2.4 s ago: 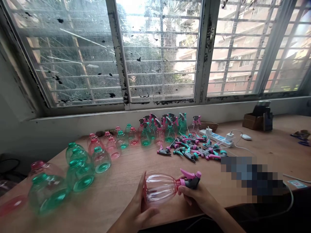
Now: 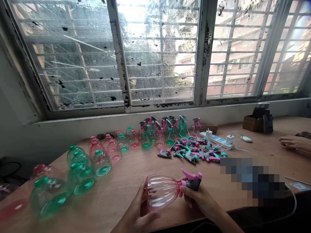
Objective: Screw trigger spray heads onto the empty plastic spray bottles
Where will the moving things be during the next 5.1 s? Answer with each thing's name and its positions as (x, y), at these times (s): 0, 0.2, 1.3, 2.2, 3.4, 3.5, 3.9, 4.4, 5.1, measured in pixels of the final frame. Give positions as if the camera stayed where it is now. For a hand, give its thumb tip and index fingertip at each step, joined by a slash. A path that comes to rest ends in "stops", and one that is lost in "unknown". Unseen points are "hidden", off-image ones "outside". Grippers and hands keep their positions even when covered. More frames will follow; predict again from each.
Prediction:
left hand: (157, 213)/(148, 176) (156, 210)/(147, 175) (153, 208)/(148, 176) (157, 212)/(147, 174) (156, 213)/(145, 175) (155, 210)/(146, 176) (157, 213)/(144, 175) (155, 212)/(145, 176) (154, 212)/(145, 176)

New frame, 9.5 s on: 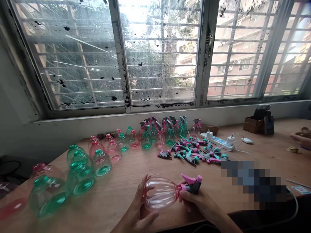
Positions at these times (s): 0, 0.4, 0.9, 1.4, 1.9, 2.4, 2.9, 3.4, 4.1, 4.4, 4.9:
right hand: (181, 191)/(178, 182) (180, 194)/(179, 188) (180, 193)/(177, 186) (181, 193)/(179, 189) (181, 192)/(179, 189) (181, 192)/(179, 189) (181, 191)/(179, 187) (180, 193)/(179, 188) (182, 188)/(180, 189) (182, 189)/(181, 191) (182, 187)/(181, 192)

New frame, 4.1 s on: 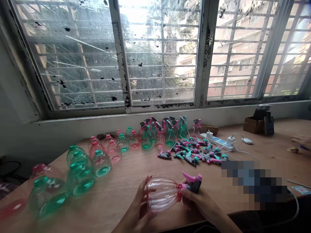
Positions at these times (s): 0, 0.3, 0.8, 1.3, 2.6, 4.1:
clear pink plastic bottle: (163, 194) (162, 196) (163, 195) (164, 195) (163, 194) (165, 202)
left hand: (154, 211)/(148, 178) (155, 216)/(148, 178) (155, 216)/(147, 178) (155, 215)/(149, 178) (154, 213)/(147, 178) (159, 225)/(154, 188)
right hand: (182, 189)/(181, 189) (182, 190)/(181, 192) (182, 188)/(181, 193) (182, 188)/(182, 192) (182, 188)/(181, 194) (182, 184)/(187, 201)

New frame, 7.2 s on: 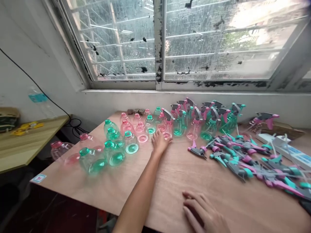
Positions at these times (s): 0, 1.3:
clear pink plastic bottle: (166, 130) (170, 135)
clear green plastic bottle: (130, 143) (174, 199)
left hand: (166, 136)/(162, 132) (184, 198)/(187, 186)

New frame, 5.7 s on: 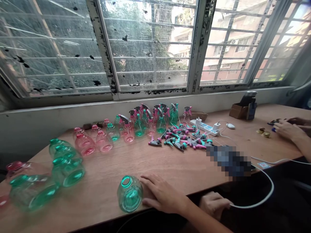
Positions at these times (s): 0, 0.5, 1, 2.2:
clear green plastic bottle: (130, 194) (130, 194) (130, 194) (138, 179)
white cable: (266, 197) (249, 178) stops
right hand: (144, 205)/(138, 179) (146, 203)/(140, 180) (147, 198)/(142, 175) (174, 159)/(178, 149)

